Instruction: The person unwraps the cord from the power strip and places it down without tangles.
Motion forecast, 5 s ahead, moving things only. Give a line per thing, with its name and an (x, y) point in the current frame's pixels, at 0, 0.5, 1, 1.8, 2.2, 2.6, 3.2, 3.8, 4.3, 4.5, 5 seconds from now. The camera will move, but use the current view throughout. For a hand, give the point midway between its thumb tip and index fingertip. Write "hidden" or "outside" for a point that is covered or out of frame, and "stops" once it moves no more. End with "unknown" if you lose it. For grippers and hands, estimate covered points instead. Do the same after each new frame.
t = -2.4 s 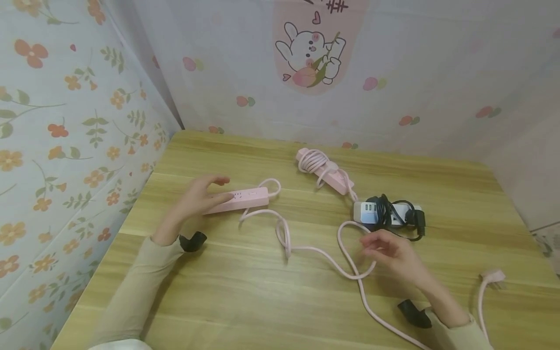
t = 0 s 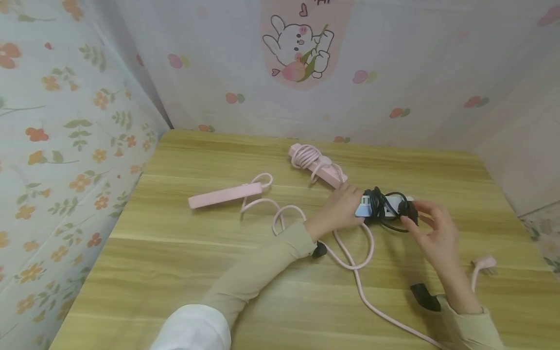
white power strip with black cord: (383, 206) (384, 206) (383, 204) (375, 188) (354, 171) (326, 162) (286, 154) (285, 136) (286, 137) (287, 138) (289, 142)
left hand: (367, 206) (367, 208) (369, 204) (363, 190) (340, 174) (312, 162) (269, 156) (263, 140) (265, 140) (266, 140) (271, 144)
right hand: (414, 214) (414, 214) (416, 216) (426, 196) (413, 181) (388, 158) (338, 137) (328, 116) (328, 129) (330, 133) (329, 139)

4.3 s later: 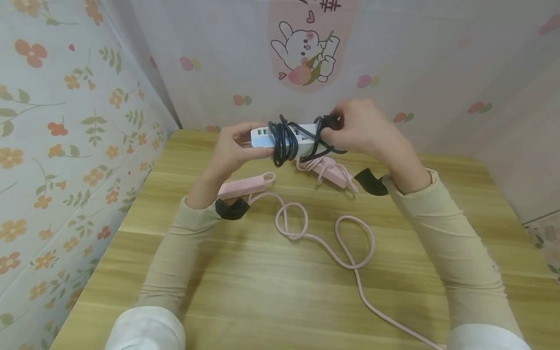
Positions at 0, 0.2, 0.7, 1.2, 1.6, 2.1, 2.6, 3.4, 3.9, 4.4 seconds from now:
white power strip with black cord: (291, 137) (292, 138) (294, 142) (295, 145) (297, 147) (300, 150) (301, 150) (301, 150) (302, 153) (302, 147)
left hand: (271, 140) (272, 140) (276, 144) (279, 147) (280, 148) (285, 151) (285, 151) (286, 152) (288, 155) (287, 150)
right hand: (332, 130) (334, 134) (333, 140) (333, 144) (335, 147) (335, 149) (338, 148) (336, 148) (337, 151) (336, 142)

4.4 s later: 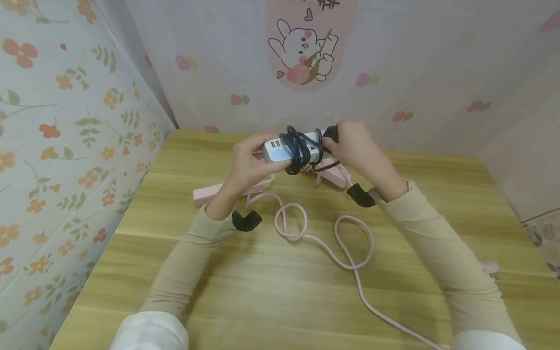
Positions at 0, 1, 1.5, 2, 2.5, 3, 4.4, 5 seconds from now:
white power strip with black cord: (300, 148) (299, 150) (297, 141) (297, 144) (293, 141) (289, 131) stops
left hand: (285, 151) (284, 153) (279, 147) (280, 150) (276, 146) (267, 140) (259, 141) (261, 141)
right hand: (335, 143) (334, 144) (336, 131) (335, 130) (332, 132) (328, 174) (351, 200) (340, 227)

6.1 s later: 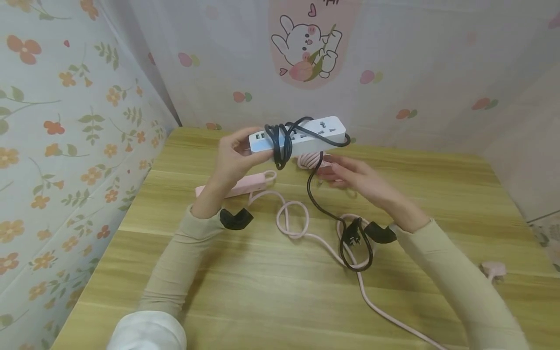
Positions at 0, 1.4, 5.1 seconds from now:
white power strip with black cord: (297, 137) (291, 143) (271, 140)
left hand: (269, 142) (261, 146) (247, 144)
right hand: (332, 162) (375, 154) (512, 167)

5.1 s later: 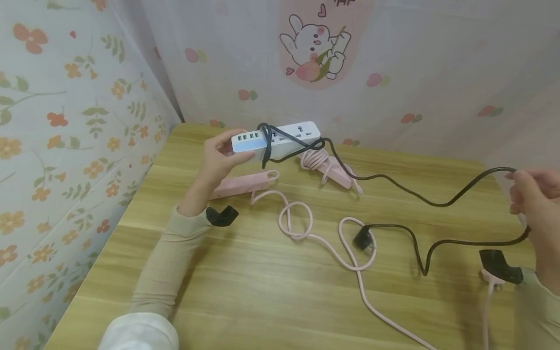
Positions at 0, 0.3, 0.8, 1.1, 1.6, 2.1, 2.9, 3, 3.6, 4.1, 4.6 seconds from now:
white power strip with black cord: (277, 140) (277, 138) (279, 137) (279, 139) (281, 140) (288, 141) (283, 138) (286, 141) (284, 152) (283, 147) (280, 161)
left hand: (252, 144) (252, 142) (254, 141) (253, 142) (255, 143) (262, 144) (257, 142) (259, 144) (258, 152) (256, 148) (256, 160)
right hand: (519, 175) (462, 193) (441, 214) unknown

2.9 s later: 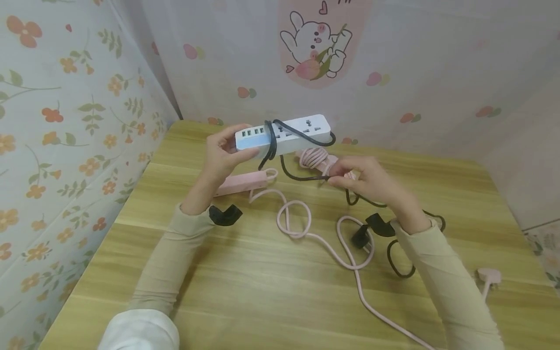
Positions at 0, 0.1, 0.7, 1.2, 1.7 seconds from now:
white power strip with black cord: (283, 136) (286, 140) (284, 151) (283, 146) (281, 160)
left hand: (258, 140) (259, 143) (258, 150) (256, 146) (256, 159)
right hand: (335, 179) (330, 185) (369, 147) (355, 166) (408, 125)

